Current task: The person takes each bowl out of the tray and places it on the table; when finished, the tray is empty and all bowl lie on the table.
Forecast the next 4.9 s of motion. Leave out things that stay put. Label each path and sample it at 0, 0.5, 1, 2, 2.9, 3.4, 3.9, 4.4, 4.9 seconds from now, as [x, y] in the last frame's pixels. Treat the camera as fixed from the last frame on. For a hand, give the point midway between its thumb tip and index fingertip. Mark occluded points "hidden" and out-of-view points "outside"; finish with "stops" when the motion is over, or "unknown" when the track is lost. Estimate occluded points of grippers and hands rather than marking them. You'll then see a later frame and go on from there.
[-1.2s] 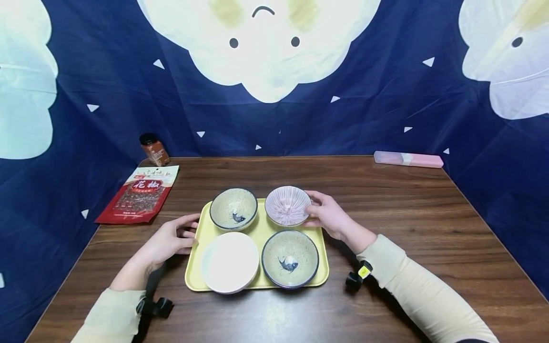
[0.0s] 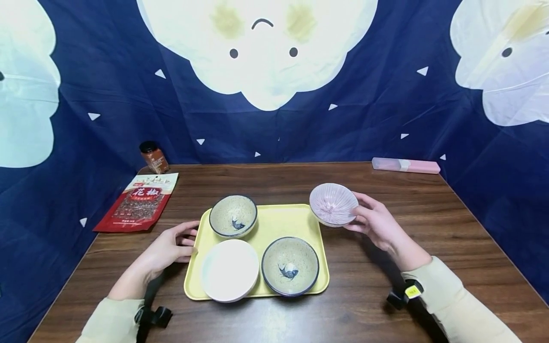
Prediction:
pink striped bowl: [334, 205] [357, 213] stops
right hand: [343, 204] [365, 211] [369, 213] [380, 185] [272, 181] [248, 195] [240, 205] [242, 206] [248, 199]

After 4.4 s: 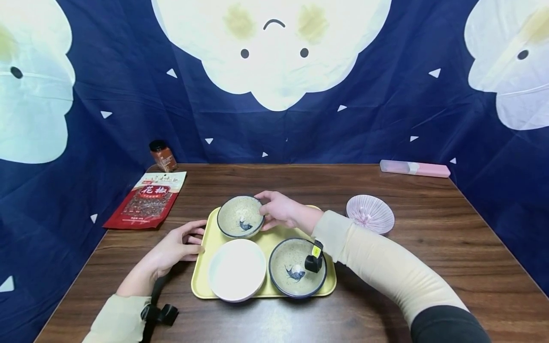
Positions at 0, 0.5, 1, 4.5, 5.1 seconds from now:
beige blue-rimmed fish bowl: [241, 217] [246, 210] [271, 202] [428, 212] [428, 212]
right hand: [249, 206] [256, 199] [283, 192] [461, 210] [415, 202]

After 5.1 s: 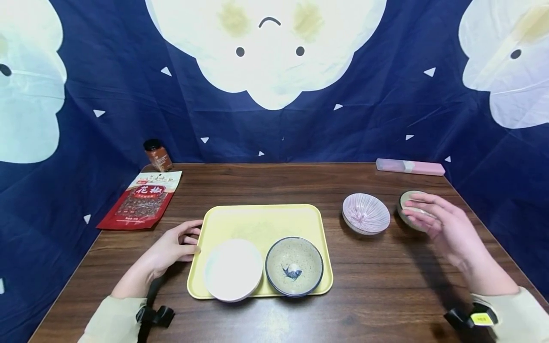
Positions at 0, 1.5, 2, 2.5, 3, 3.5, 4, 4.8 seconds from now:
beige blue-rimmed fish bowl: [294, 266] [294, 267] [295, 266] [313, 262] [352, 263] [380, 267] [387, 268] [382, 266]
right hand: [411, 201] [302, 256] [304, 255] [322, 252] [360, 252] [388, 258] [396, 261] [401, 254]

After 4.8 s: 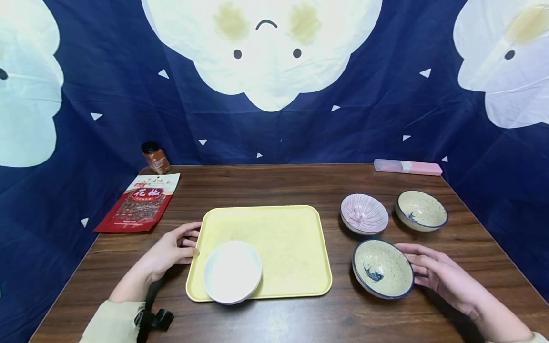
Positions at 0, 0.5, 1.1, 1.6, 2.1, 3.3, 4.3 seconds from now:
right hand: [400, 254] [390, 220] [305, 219] [258, 242] [242, 253] [245, 247] unknown

